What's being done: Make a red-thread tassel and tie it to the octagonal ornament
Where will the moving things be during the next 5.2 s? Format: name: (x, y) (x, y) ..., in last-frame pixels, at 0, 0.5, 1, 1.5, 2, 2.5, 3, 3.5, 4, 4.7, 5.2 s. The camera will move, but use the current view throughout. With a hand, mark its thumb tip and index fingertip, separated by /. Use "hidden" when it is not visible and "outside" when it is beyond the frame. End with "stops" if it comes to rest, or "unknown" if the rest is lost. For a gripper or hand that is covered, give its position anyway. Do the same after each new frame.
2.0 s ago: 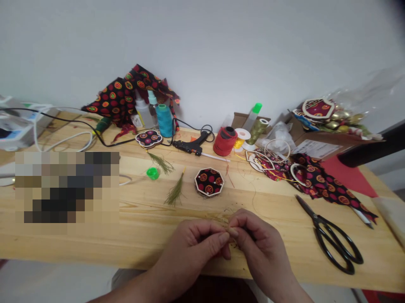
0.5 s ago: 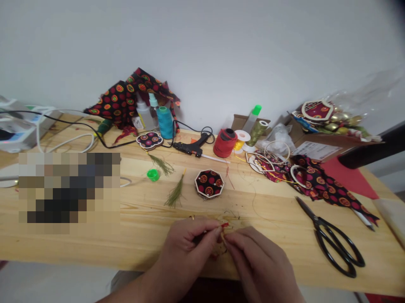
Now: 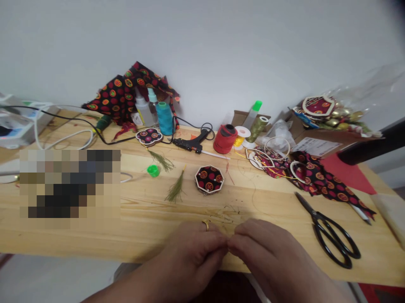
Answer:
red thread tassel: (225, 227) (228, 235) (223, 223) (225, 227) (226, 224) (225, 224) (227, 224) (225, 228) (229, 228) (219, 229) (223, 222)
left hand: (223, 246)/(228, 267) (226, 237)/(232, 259) (221, 224)/(227, 239) (224, 228)/(227, 246) (225, 226)/(228, 244) (222, 229)/(228, 245) (227, 224)/(228, 244) (223, 222)/(227, 247) (229, 230)/(227, 242) (223, 219)/(224, 227) (227, 221)/(226, 227)
right hand: (241, 238)/(230, 254) (230, 230)/(227, 241) (227, 225)/(218, 227) (227, 225)/(223, 231) (228, 227)/(220, 229) (227, 226)/(222, 226) (229, 224)/(225, 229) (230, 226)/(223, 231) (231, 228)/(224, 234) (231, 238)/(220, 230) (230, 236)/(218, 234)

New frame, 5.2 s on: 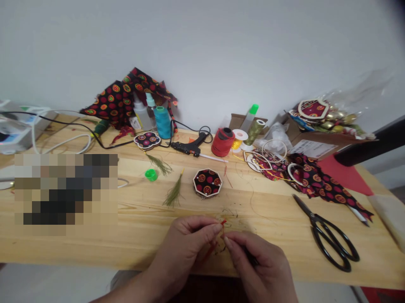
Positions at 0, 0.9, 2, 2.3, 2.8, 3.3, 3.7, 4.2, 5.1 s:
red thread tassel: (220, 226) (220, 229) (225, 240) (222, 229) (220, 225) (220, 225) (221, 224) (222, 224) (223, 228)
left hand: (224, 225)/(224, 231) (223, 228)/(220, 240) (225, 240)/(220, 255) (222, 227)/(213, 247) (220, 223)/(213, 240) (219, 225)/(219, 241) (221, 226)/(224, 238) (222, 226)/(226, 233) (224, 224)/(217, 244)
right hand: (228, 241)/(216, 239) (219, 250)/(209, 264) (221, 230)/(218, 226) (226, 233)/(218, 229) (222, 229)/(216, 226) (222, 227)/(216, 225) (223, 227)/(217, 225) (225, 227)/(218, 225) (226, 230)/(219, 228)

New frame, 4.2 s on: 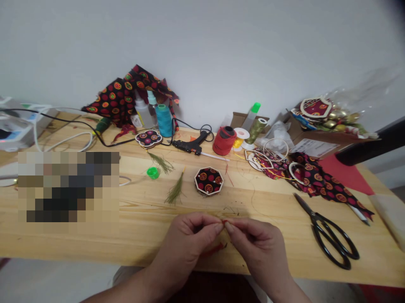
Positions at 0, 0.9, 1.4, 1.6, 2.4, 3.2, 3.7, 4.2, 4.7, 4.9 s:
red thread tassel: (224, 222) (225, 226) (225, 225) (223, 223) (221, 221) (220, 222) (222, 223) (225, 229) (228, 237) (227, 233)
left hand: (225, 224)/(228, 231) (227, 222)/(219, 242) (226, 227)/(227, 239) (223, 224)/(227, 236) (220, 223)/(221, 235) (218, 221)/(218, 234) (224, 224)/(219, 235) (231, 241)/(227, 253) (226, 238)/(221, 255) (227, 235)/(220, 249)
right hand: (227, 225)/(220, 223) (228, 228)/(222, 225) (229, 229)/(220, 225) (226, 225)/(218, 225) (220, 240)/(208, 244) (232, 241)/(222, 247) (228, 244)/(218, 248) (235, 236)/(226, 243) (225, 226)/(222, 226) (227, 228)/(226, 231)

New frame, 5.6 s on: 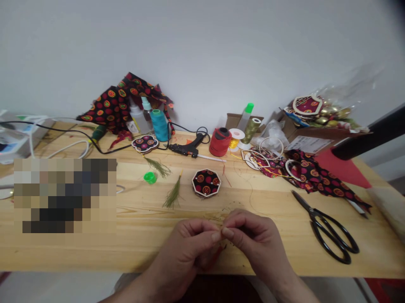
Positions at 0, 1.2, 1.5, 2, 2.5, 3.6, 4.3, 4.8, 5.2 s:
red thread tassel: (219, 245) (222, 239) (218, 246) (218, 226) (219, 227) hidden (217, 222) stops
left hand: (223, 233)/(215, 250) (222, 234)/(225, 244) (220, 230)/(222, 239) (216, 226)/(217, 236) (217, 226)/(219, 238) (227, 246)/(231, 256) (215, 223)/(216, 234) (217, 225)/(218, 236) (219, 224)/(217, 236)
right hand: (221, 230)/(223, 236) (223, 226)/(223, 236) (221, 226)/(220, 228) (223, 235)/(218, 231) (223, 241)/(217, 248) (223, 237)/(226, 252) (227, 235)/(220, 235) (223, 236)/(215, 240) (221, 237)/(214, 239)

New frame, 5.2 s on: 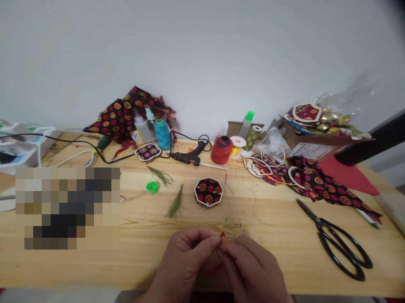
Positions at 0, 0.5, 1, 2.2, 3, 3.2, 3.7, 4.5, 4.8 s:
red thread tassel: (221, 236) (221, 234) (220, 233) (217, 232) (220, 236) (216, 264) (221, 261) (225, 260) (227, 257)
left hand: (223, 237)/(221, 249) (223, 236)/(218, 249) (220, 232)/(220, 242) (216, 232)/(216, 245) (219, 235)/(222, 247) (223, 240)/(229, 248) (226, 246)/(231, 260) (224, 251)/(230, 267) (228, 256)/(235, 267)
right hand: (225, 250)/(218, 252) (224, 253)/(216, 252) (238, 243)/(232, 241) (222, 243)/(214, 246) (229, 251)/(217, 248) (228, 253)/(217, 256) (244, 254)/(227, 272) (239, 254)/(231, 271) (234, 251)/(230, 266)

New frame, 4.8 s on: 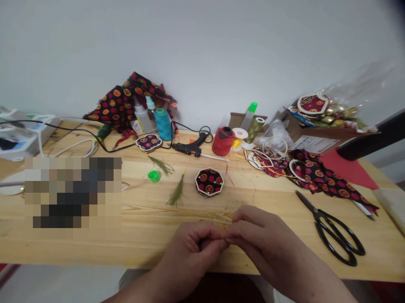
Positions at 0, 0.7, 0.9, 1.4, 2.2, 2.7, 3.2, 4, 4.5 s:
red thread tassel: (227, 241) (222, 229) (221, 225) (220, 224) (222, 231) (223, 232) (222, 233) (222, 234) (222, 242)
left hand: (227, 240)/(234, 250) (223, 229)/(225, 238) (219, 225)/(221, 232) (217, 225)/(217, 237) (218, 221)/(218, 236) (221, 227)/(215, 247) (221, 224)/(216, 242) (220, 225)/(224, 243) (225, 228)/(235, 233)
right hand: (233, 236)/(229, 249) (225, 229)/(222, 236) (225, 234)/(218, 241) (222, 239)/(217, 248) (223, 220)/(218, 220) (219, 224)/(221, 227) (220, 231)/(219, 225) (224, 222)/(224, 234) (228, 222)/(227, 232)

